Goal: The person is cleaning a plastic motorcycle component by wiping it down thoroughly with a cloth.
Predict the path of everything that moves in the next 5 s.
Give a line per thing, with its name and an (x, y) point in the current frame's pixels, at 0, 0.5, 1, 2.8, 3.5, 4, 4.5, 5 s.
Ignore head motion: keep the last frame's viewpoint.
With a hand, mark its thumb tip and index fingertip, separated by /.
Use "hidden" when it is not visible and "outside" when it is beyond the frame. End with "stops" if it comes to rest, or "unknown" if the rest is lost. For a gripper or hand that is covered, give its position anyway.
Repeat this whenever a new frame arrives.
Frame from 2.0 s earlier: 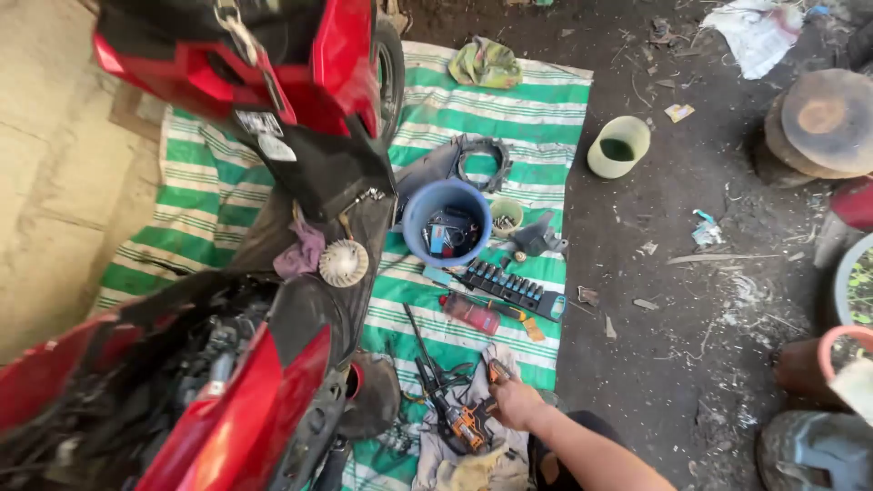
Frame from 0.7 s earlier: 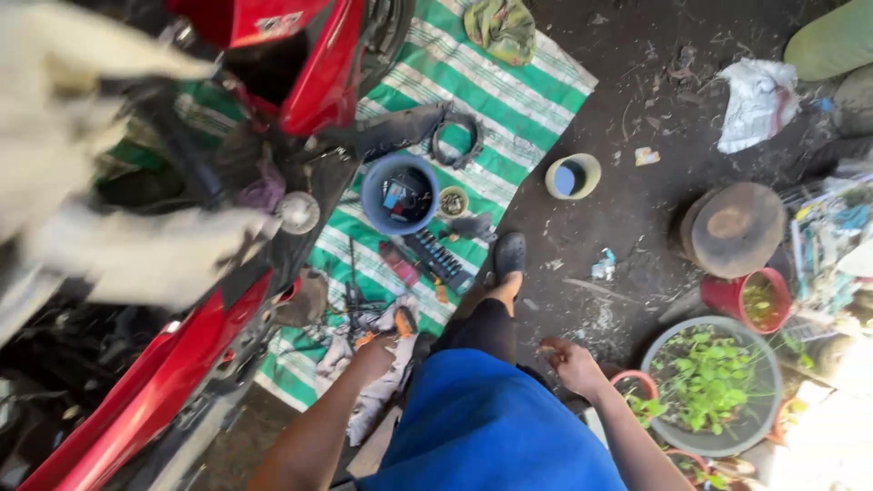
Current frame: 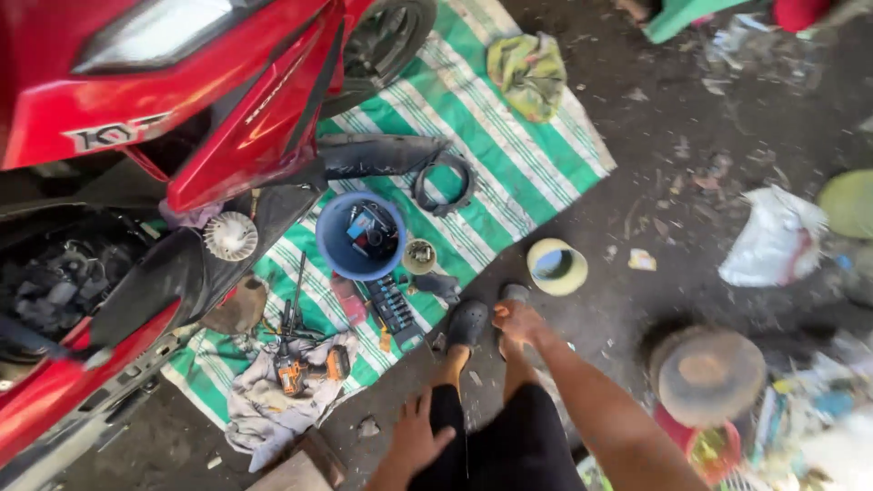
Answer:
dark gray plastic fan shroud: (443, 184) (443, 184) (442, 203) (233, 487) (263, 484) (280, 483) outside (162, 452)
purple cloth: (191, 214) (191, 214) (191, 214) (191, 214) (189, 193) (95, 251) (194, 395) (223, 417)
right hand: (492, 321)/(493, 311) (461, 217)/(456, 196) (459, 219)/(461, 218) (341, 322)/(315, 320) (225, 186)/(230, 185) (166, 228)/(151, 208) (250, 375)/(249, 368) (275, 400)/(282, 407)

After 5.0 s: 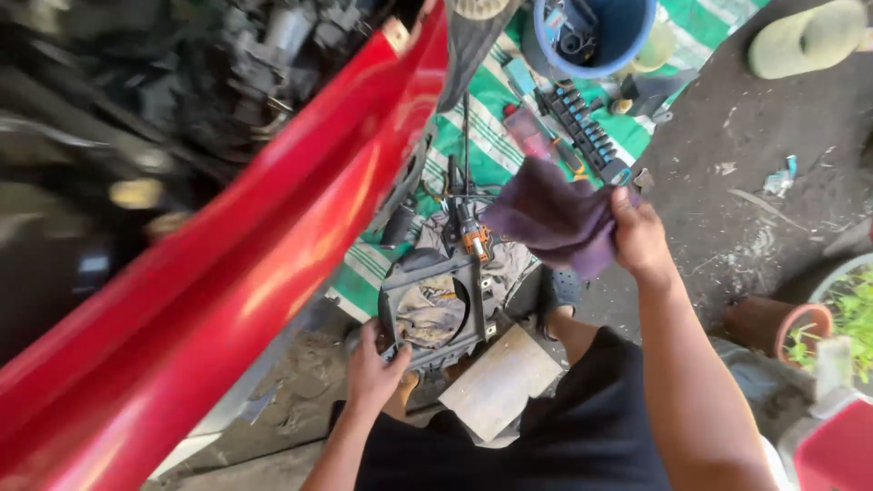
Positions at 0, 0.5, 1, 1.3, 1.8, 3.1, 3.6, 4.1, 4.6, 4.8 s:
dark gray plastic fan shroud: (434, 308) (456, 247) (479, 248) (443, 270) (449, 264) (506, 260) (483, 282) (495, 265) (487, 250) (490, 263)
purple cloth: (557, 218) (573, 188) (599, 256) (628, 332) (497, 379) (477, 332) (462, 333) (467, 329) (456, 333) (456, 327)
left hand: (406, 347)/(389, 321) (431, 282)/(407, 255) (447, 270)/(432, 236) (402, 284)/(395, 250) (371, 281)/(404, 260) (432, 267)/(449, 254) (421, 296)/(436, 272) (431, 276)/(447, 267) (402, 260)/(427, 244) (410, 267)/(433, 257)
right hand: (617, 189)/(607, 210) (617, 192)/(567, 111) (571, 249)/(584, 244) (609, 292)/(607, 276) (469, 346)/(460, 330) (448, 305)/(442, 279) (422, 313)/(415, 285) (428, 307)/(423, 276) (442, 313)/(437, 283) (447, 308)/(441, 278)

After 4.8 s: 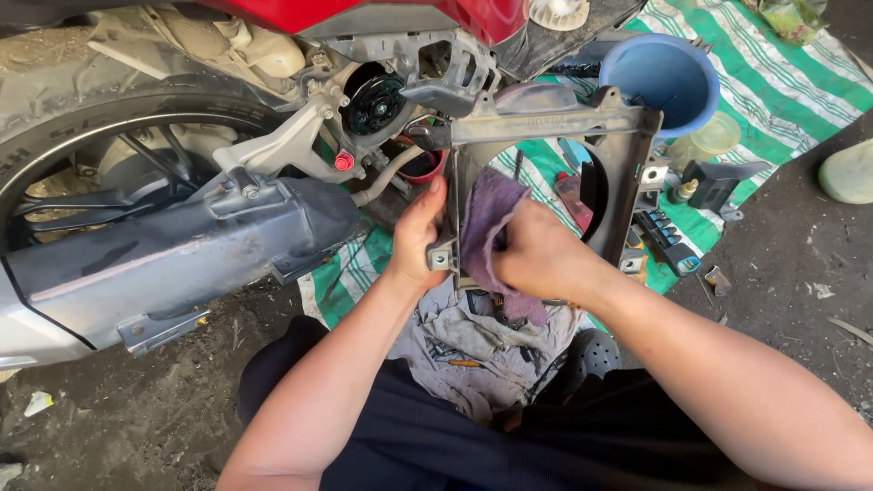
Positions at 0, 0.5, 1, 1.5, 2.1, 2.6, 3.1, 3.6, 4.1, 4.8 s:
dark gray plastic fan shroud: (548, 191) (529, 188) (525, 182) (485, 173) (531, 178) (521, 162) (464, 133) (434, 139) (484, 167) (508, 182)
purple cloth: (491, 232) (478, 229) (478, 243) (464, 237) (461, 250) (465, 246) (461, 246) (694, 190) (518, 277) (504, 291)
left hand: (440, 173)/(472, 173) (437, 172)/(456, 177) (421, 168)/(448, 216) (351, 172)/(412, 168) (399, 186)/(441, 176) (423, 190)/(443, 181) (359, 147)/(398, 178) (324, 141)/(363, 181) (378, 151)/(402, 195) (405, 152)/(433, 191)
right hand: (478, 237)/(476, 211) (474, 281)/(488, 254) (489, 262)/(506, 256) (475, 291)/(474, 282) (443, 298)/(438, 290) (443, 296)/(439, 289) (469, 292)/(467, 285) (564, 276)/(579, 287) (537, 323)/(563, 321) (529, 333)/(544, 334)

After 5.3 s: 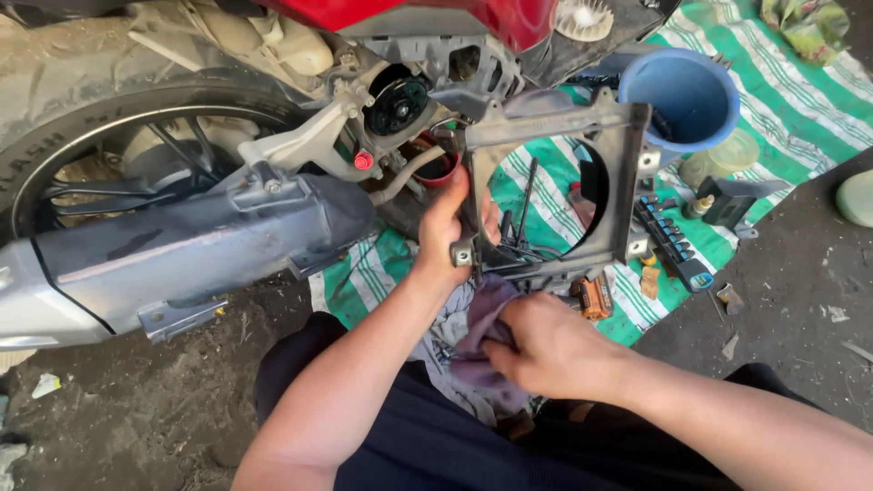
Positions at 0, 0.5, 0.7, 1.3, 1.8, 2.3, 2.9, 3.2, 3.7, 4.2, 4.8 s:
dark gray plastic fan shroud: (552, 191) (552, 185) (547, 183) (515, 169) (538, 177) (490, 162) (544, 169) (528, 167) (473, 163) (517, 181) (542, 203)
purple cloth: (484, 327) (497, 322) (493, 345) (521, 279) (519, 298) (571, 278) (527, 292) (516, 270) (599, 253) (599, 236) (606, 211)
left hand: (456, 163)/(477, 212) (466, 165)/(479, 201) (468, 165)/(480, 200) (424, 157)/(452, 195) (443, 181)/(466, 200) (405, 188)/(428, 207) (465, 214)/(469, 223) (454, 199)/(454, 213) (357, 178)/(414, 222) (406, 203)/(458, 249) (559, 307)/(534, 309)
right hand: (486, 350)/(518, 347) (495, 336)/(502, 345) (493, 339)/(494, 347) (556, 308)/(577, 312) (541, 321)/(508, 319) (597, 279)/(579, 286) (540, 308)/(537, 294) (526, 305)/(531, 287) (596, 235)/(628, 211) (590, 208)/(620, 194) (616, 176)/(631, 206)

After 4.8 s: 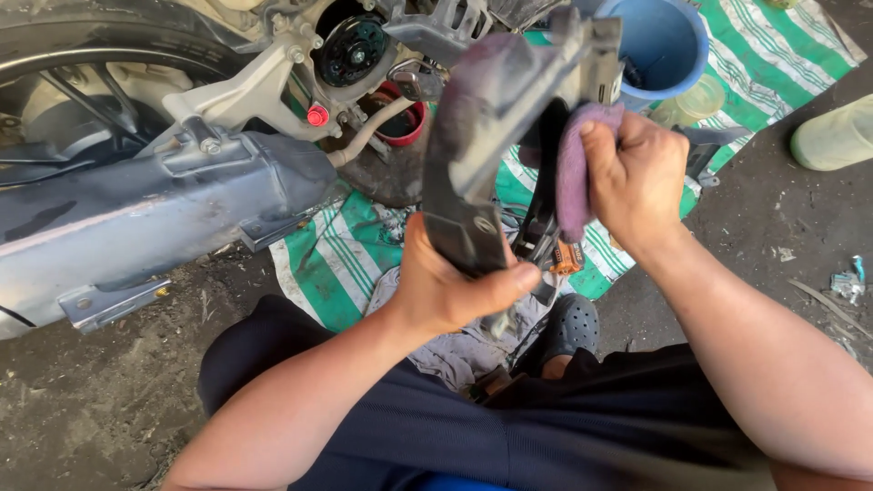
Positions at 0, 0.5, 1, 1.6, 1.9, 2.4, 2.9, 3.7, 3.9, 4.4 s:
dark gray plastic fan shroud: (516, 157) (501, 160) (530, 178) (505, 170) (484, 151) (512, 166) (509, 168) (521, 192) (535, 196) (518, 204)
purple cloth: (581, 164) (553, 172) (582, 169) (572, 187) (649, 189) (590, 129) (585, 110) (560, 219) (542, 219) (577, 241)
left hand: (538, 269)/(511, 273) (514, 261)/(477, 278) (540, 287)/(507, 296) (478, 248)/(451, 258) (467, 226)/(441, 235) (485, 268)/(478, 264) (496, 281)/(479, 266) (526, 277)/(471, 262) (528, 269)/(498, 269) (483, 262)/(461, 261)
right hand: (591, 125)/(607, 157) (555, 151)/(588, 105) (615, 101)/(625, 75) (604, 136)/(617, 112) (687, 115)/(699, 159) (494, 228)/(551, 129) (555, 176)/(553, 122) (581, 150)/(570, 136) (545, 212)/(521, 186) (608, 118)/(596, 120)

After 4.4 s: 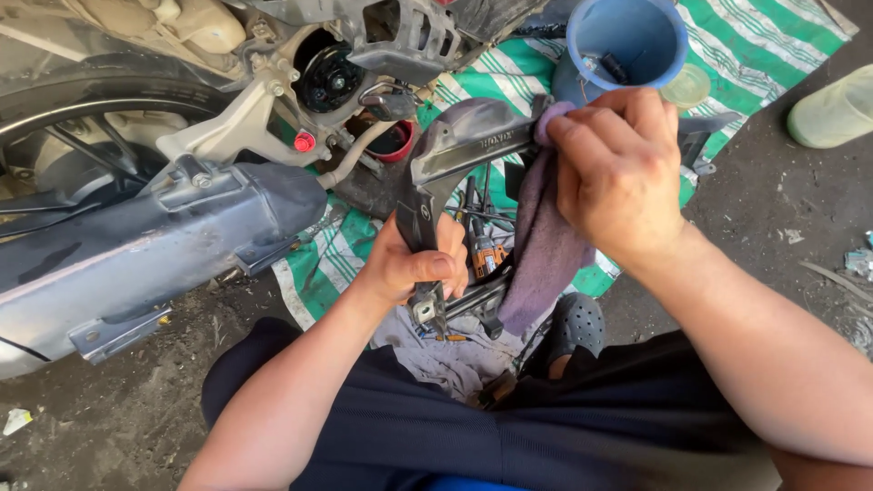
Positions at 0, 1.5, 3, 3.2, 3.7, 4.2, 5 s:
dark gray plastic fan shroud: (484, 207) (491, 226) (482, 214) (477, 206) (466, 193) (490, 263) (492, 235)
purple cloth: (546, 239) (526, 268) (524, 246) (541, 217) (587, 175) (590, 250) (562, 203)
left hand: (453, 266)/(437, 267) (489, 289)/(471, 292) (449, 269)/(430, 267) (438, 258)/(426, 261) (403, 261)/(415, 260) (467, 266)/(447, 164) (446, 217)/(444, 170)
right hand: (560, 119)/(550, 122) (520, 204)/(499, 193) (570, 146)/(562, 139) (618, 117)/(601, 110) (537, 169)/(559, 111) (502, 205)/(511, 183) (469, 219)/(442, 185)

